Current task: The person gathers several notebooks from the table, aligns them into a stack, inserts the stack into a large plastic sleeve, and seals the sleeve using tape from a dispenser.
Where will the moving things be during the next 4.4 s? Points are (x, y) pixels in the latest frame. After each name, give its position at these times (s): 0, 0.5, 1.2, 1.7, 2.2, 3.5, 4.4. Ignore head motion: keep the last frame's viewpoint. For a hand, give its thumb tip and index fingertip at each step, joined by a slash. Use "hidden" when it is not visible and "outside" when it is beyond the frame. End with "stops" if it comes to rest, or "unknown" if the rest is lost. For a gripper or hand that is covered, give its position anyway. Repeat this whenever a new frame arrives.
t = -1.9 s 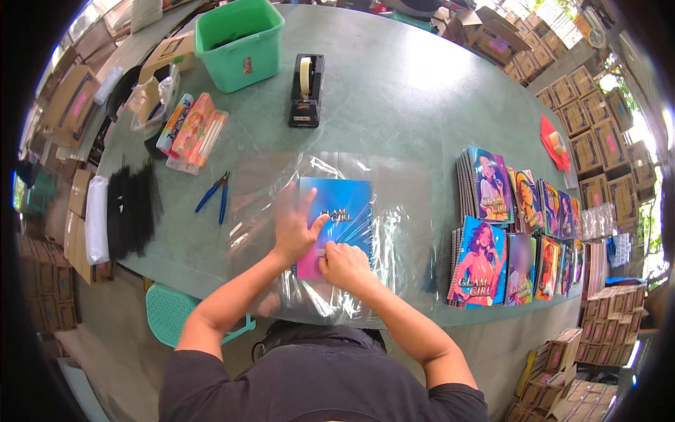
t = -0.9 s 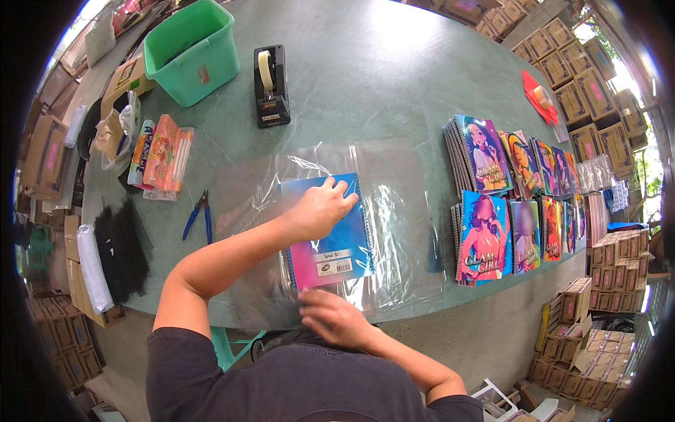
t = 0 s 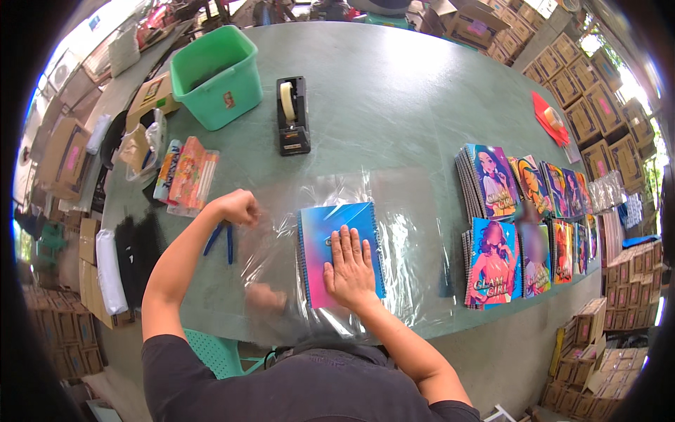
clear plastic wrapping sheet: (322, 256) (330, 262) (341, 258) (341, 255) (347, 254) stops
left hand: (272, 212)/(267, 202) (294, 267)/(291, 276) (351, 266)/(342, 264) (347, 266)/(338, 265) (308, 157)/(297, 150) (330, 244)/(312, 240) (338, 270)/(350, 262)
right hand: (328, 265)/(338, 234) (338, 262)/(336, 226) (354, 249)/(332, 214) (350, 184)/(332, 157) (354, 257)/(352, 250) (352, 261)/(349, 214) (357, 258)/(345, 254)

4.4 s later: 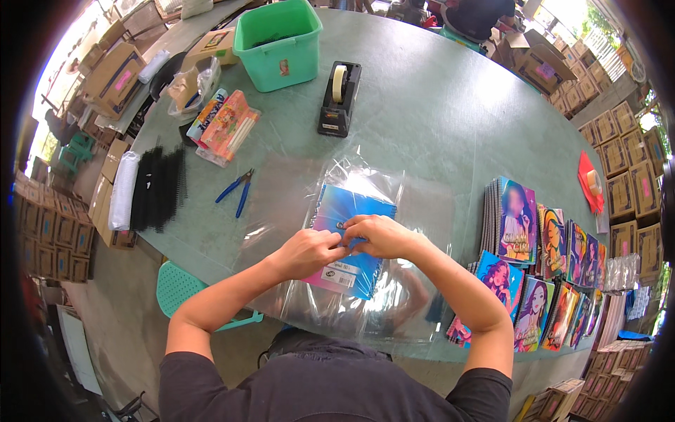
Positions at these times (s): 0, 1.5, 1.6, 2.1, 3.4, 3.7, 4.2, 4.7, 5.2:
stack of spiral notebooks: (349, 241) (349, 239) (360, 237) (365, 252) (362, 259) (367, 258) (361, 260) stops
clear plastic wrapping sheet: (348, 243) (349, 242) (360, 233) (363, 249) (361, 271) (366, 263) (361, 261) (361, 253) (362, 256)
left hand: (335, 254)/(349, 250) (338, 232)/(320, 209) (342, 241)/(314, 198) (319, 285)/(344, 224) (324, 278)/(327, 272) (369, 264)/(362, 261) (350, 290)/(348, 266) (348, 260)/(353, 206) (328, 277)/(344, 269)
right hand: (357, 249)/(347, 242) (360, 251)/(396, 230) (371, 252)/(409, 224) (383, 296)/(403, 240) (377, 287)/(369, 269) (373, 287)/(363, 274) (366, 302)/(371, 285) (368, 259)/(411, 223) (378, 294)/(379, 260)

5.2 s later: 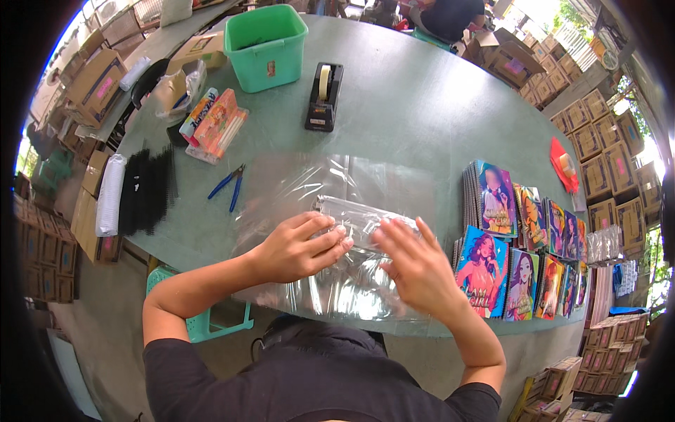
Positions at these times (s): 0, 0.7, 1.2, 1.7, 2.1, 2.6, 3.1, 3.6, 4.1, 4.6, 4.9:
stack of spiral notebooks: (364, 227) (355, 231) (361, 225) (357, 228) (356, 224) (369, 247) (373, 243) (369, 234) stops
clear plastic wrapping sheet: (364, 227) (355, 231) (361, 225) (357, 228) (350, 225) (369, 244) (373, 243) (372, 238) (367, 236) (361, 234) (369, 234)
left hand: (333, 251)/(348, 241) (325, 95)/(319, 106) (292, 165)/(294, 175) (357, 256)/(344, 262) (375, 253)/(379, 234) (338, 208)/(337, 203) (360, 255)/(369, 226) (358, 236)/(361, 232) (364, 226)/(376, 213) (343, 349)/(367, 342) (370, 244)/(368, 239)
right hand: (382, 262)/(380, 229) (371, 261)/(350, 235) (373, 253)/(354, 224) (361, 244)/(358, 193) (392, 255)/(406, 178) (449, 228)/(413, 217) (392, 266)/(408, 248) (387, 263)/(375, 241) (389, 261)/(370, 250) stops

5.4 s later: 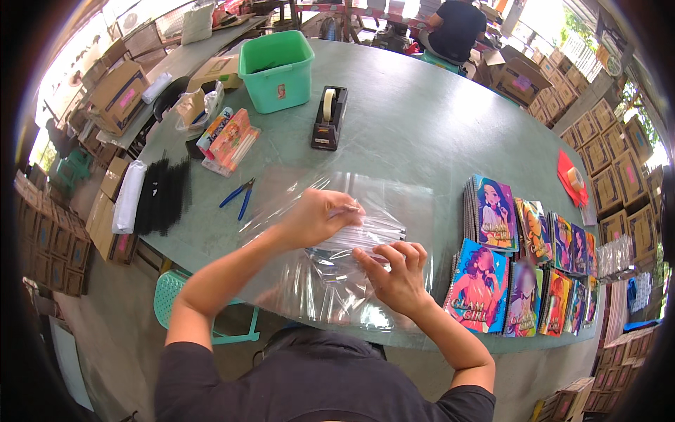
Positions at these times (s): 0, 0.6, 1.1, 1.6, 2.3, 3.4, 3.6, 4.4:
stack of spiral notebooks: (356, 235) (355, 237) (361, 232) (359, 240) (354, 237) (359, 233) (352, 233) (349, 298)
clear plastic wrapping sheet: (356, 237) (355, 241) (361, 232) (359, 237) (354, 237) (359, 233) (352, 233) (349, 298)
left hand: (356, 211)/(361, 190) (350, 269)/(351, 234) (352, 252)/(344, 184) (340, 244)/(348, 232) (333, 272)/(334, 274) (343, 227)/(338, 222) (354, 279)/(339, 274) (302, 309)/(300, 289)
right hand: (374, 269)/(358, 253) (374, 268)/(370, 252) (365, 237)/(393, 209) (378, 245)/(373, 234) (368, 262)/(347, 234) (376, 256)/(350, 227) (371, 252)/(347, 225) (392, 311)/(376, 312)

